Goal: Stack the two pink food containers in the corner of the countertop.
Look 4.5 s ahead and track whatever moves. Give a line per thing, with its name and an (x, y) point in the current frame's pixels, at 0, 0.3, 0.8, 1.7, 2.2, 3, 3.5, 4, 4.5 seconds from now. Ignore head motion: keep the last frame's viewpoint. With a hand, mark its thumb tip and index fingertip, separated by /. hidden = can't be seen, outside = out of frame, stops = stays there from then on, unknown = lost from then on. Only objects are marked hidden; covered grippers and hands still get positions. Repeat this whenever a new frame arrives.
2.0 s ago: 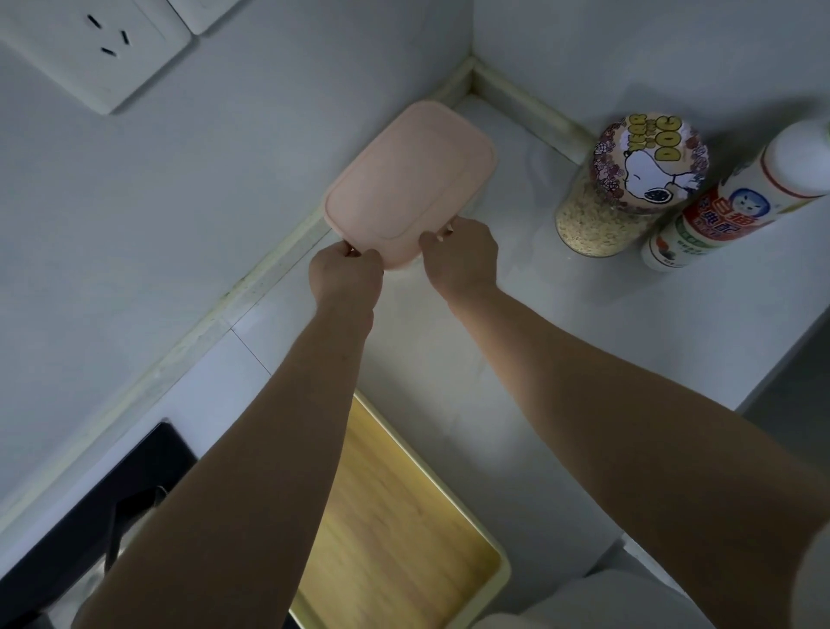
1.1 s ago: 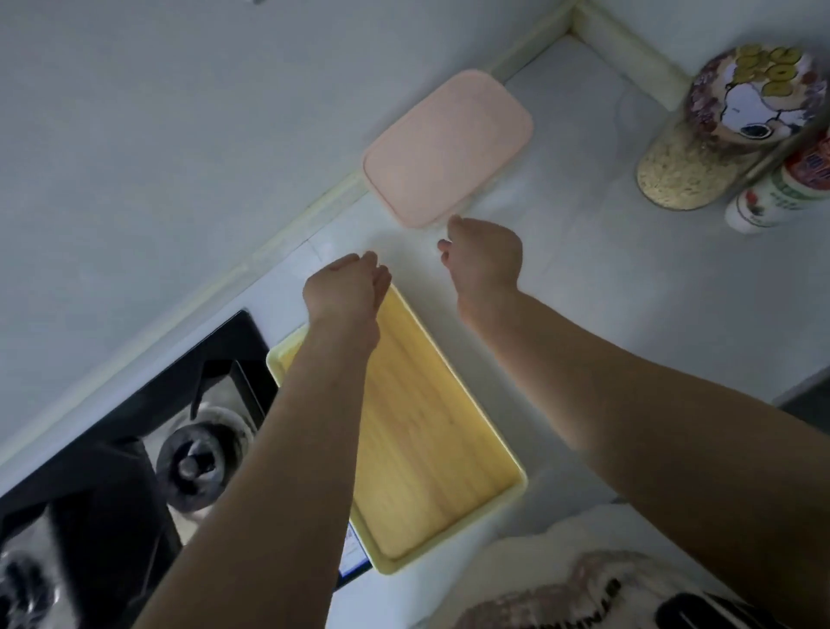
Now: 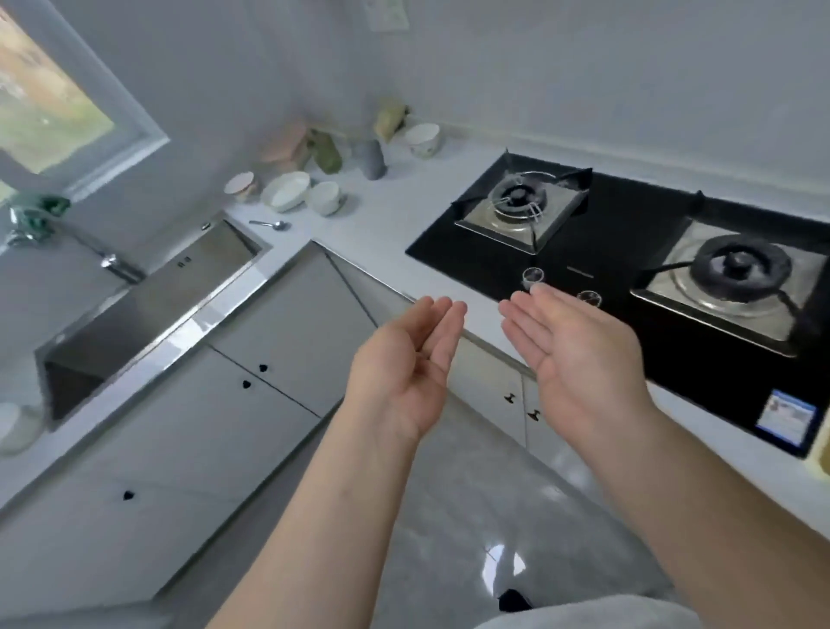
pink-lidded food container: (285, 147) (285, 147) (285, 147) (285, 147) (285, 147) (287, 142) (254, 105) (230, 67) (301, 33)
left hand: (437, 314)/(447, 308) (261, 322)/(275, 319) (193, 232)/(200, 231) (200, 141)/(205, 142) (244, 120)/(246, 128) (262, 153)/(267, 147) (233, 124)/(233, 114) (209, 99)/(206, 83) (264, 69)/(270, 48)
right hand: (529, 292)/(527, 290) (326, 284)/(334, 285) (243, 198)/(246, 202) (222, 120)/(222, 119) (257, 118)/(259, 126) (288, 148)/(293, 147) (260, 111)/(263, 105) (237, 75)/(230, 65) (290, 54)/(285, 36)

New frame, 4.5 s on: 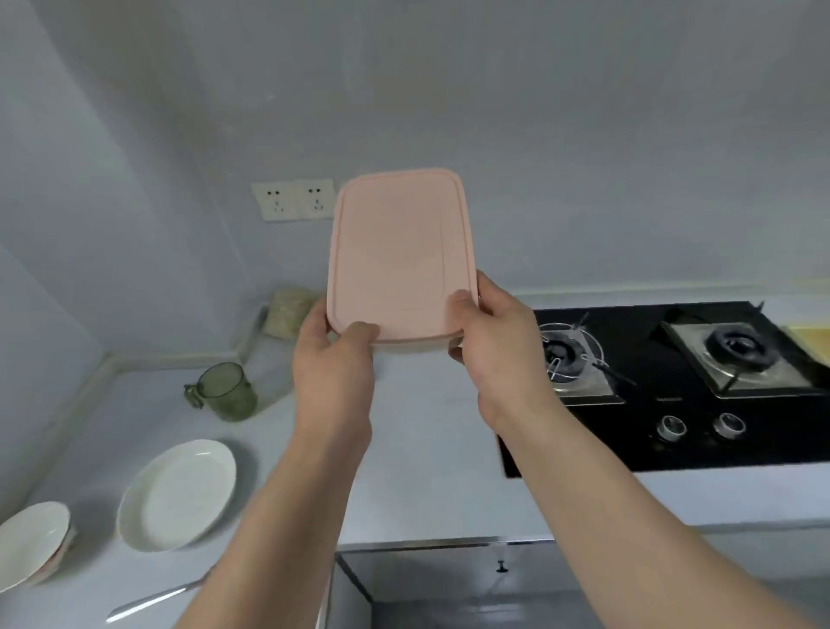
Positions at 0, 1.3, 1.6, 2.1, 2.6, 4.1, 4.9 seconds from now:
pink-lidded food container: (401, 257) outside outside outside outside outside outside
left hand: (371, 329)/(360, 291) outside outside outside outside outside outside
right hand: (463, 297)/(438, 271) outside outside outside outside outside outside

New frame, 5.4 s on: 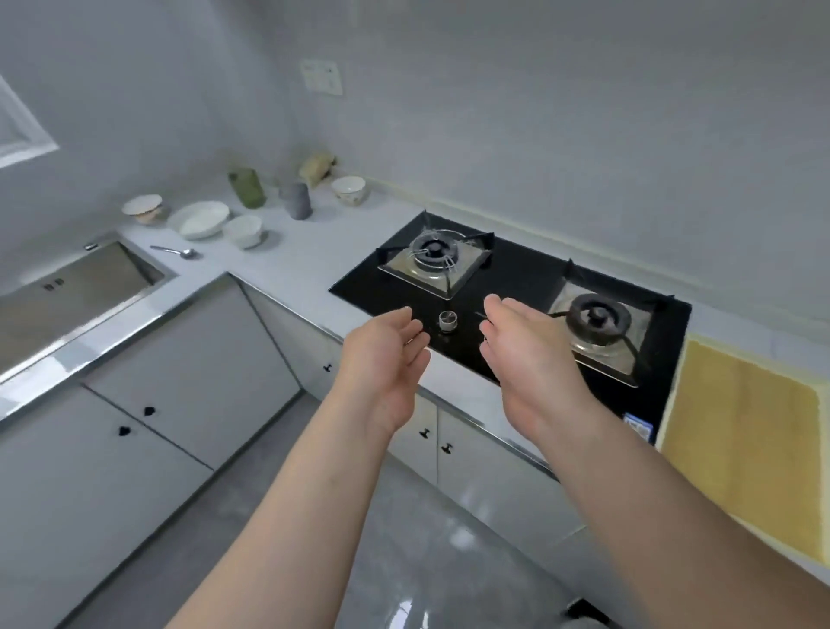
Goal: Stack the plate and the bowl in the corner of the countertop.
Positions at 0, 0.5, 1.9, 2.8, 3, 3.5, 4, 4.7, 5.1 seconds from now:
white plate: (198, 219) (198, 219) (198, 219) (197, 216) (197, 218) (189, 199) (99, 172) (44, 184) (25, 186)
left hand: (412, 318)/(415, 317) (171, 374)/(190, 368) (117, 195)/(128, 202) (172, 221)/(174, 225) (171, 225)/(173, 225) (165, 214)/(171, 208) (90, 195)/(90, 191) (35, 205)/(36, 198) (14, 209)/(16, 202)
right hand: (480, 303)/(473, 327) (237, 327)/(268, 339) (158, 173)/(184, 191) (203, 158)/(208, 163) (204, 159)/(212, 164) (203, 155)/(208, 160) (168, 166)/(164, 164) (145, 204)/(149, 211) (140, 195)/(139, 203)

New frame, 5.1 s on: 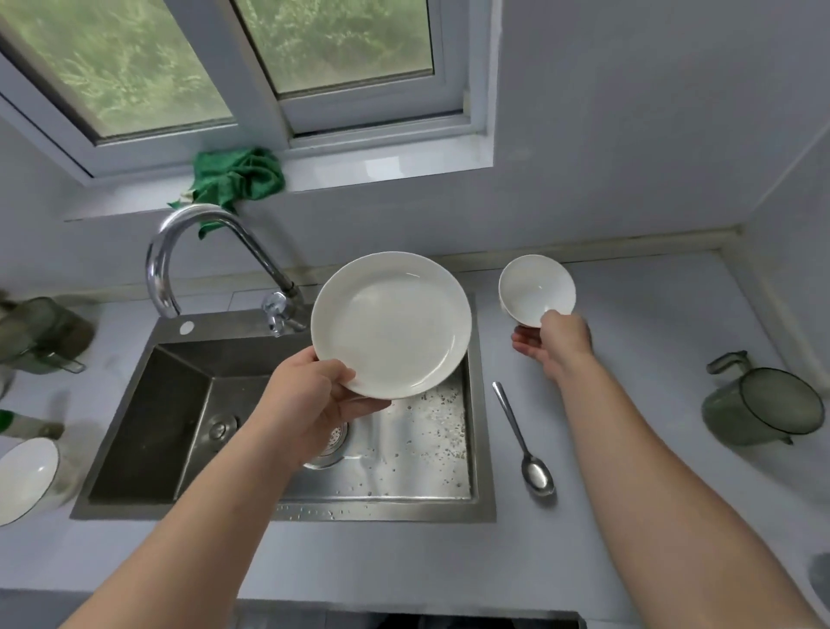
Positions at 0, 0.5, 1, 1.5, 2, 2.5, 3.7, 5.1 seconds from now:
white plate: (392, 324) (428, 374) outside hidden hidden hidden hidden hidden
white bowl with orange pattern: (537, 291) (639, 423) hidden hidden hidden hidden hidden hidden
left hand: (348, 383)/(363, 352) (378, 401)/(399, 376) outside unknown
right hand: (547, 325)/(534, 321) (635, 488)/(596, 464) unknown

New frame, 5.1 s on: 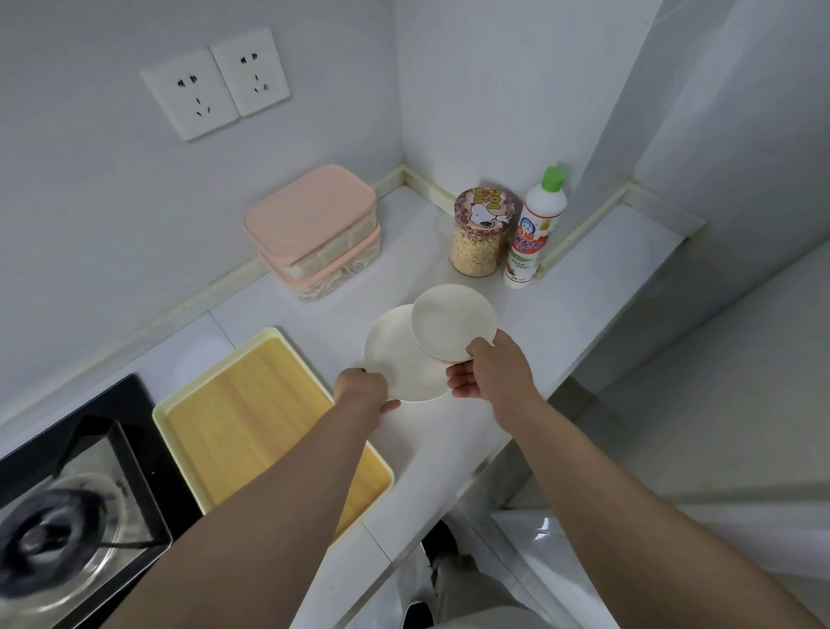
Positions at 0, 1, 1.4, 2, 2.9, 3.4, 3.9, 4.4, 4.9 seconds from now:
white plate: (402, 355) (408, 375) stops
white bowl with orange pattern: (453, 323) (423, 343) (425, 362) stops
left hand: (381, 390)/(386, 376) (294, 430)/(294, 414) outside unknown
right hand: (476, 353)/(466, 342) (438, 360)/(450, 360) (163, 542)/(163, 552) unknown

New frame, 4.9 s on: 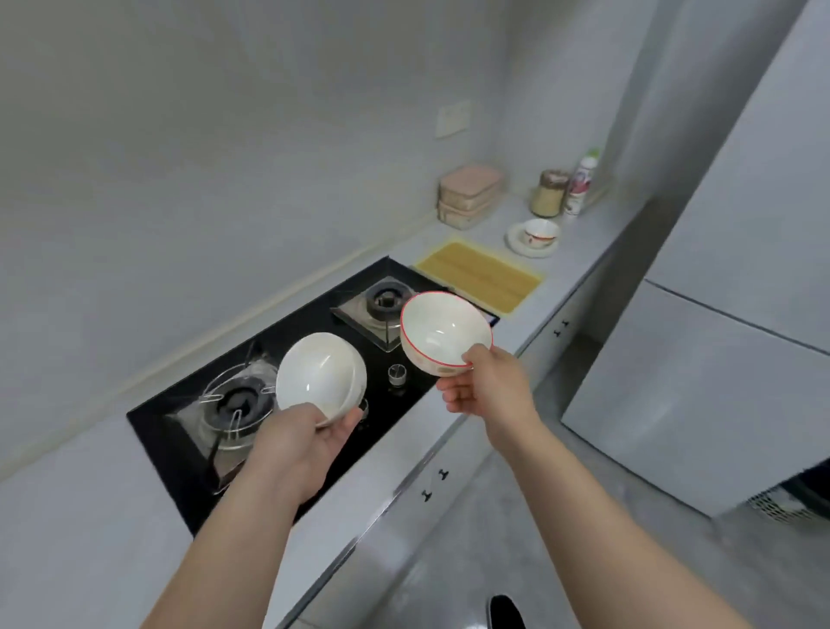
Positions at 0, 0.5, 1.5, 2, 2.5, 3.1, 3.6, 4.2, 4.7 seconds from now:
white bowl with orange pattern: (541, 233) (541, 233) (541, 233) (541, 233) (541, 233) (545, 234) (536, 205) (545, 220) (545, 229)
small plain white bowl: (320, 377) (541, 261) (545, 213) (540, 225) (538, 229) (536, 226) (522, 199) (533, 214) (535, 223)
red-rimmed white bowl: (445, 333) (651, 287) (612, 215) (604, 214) (598, 214) (594, 217) (552, 222) (550, 231) (554, 231)
left hand: (330, 423)/(320, 397) (549, 283)/(528, 281) (538, 212)/(536, 214) (536, 222)/(525, 219) (534, 225)/(525, 227) (532, 226)/(528, 226) (523, 203)/(521, 200) (529, 215)/(534, 213) (530, 220)/(524, 219)
right hand: (470, 359)/(456, 355) (675, 312)/(655, 301) (628, 225)/(619, 224) (620, 222)/(611, 220) (614, 222)/(606, 220) (609, 223)/(602, 222) (567, 228)/(560, 225) (560, 225)/(551, 230) (567, 220)/(555, 219)

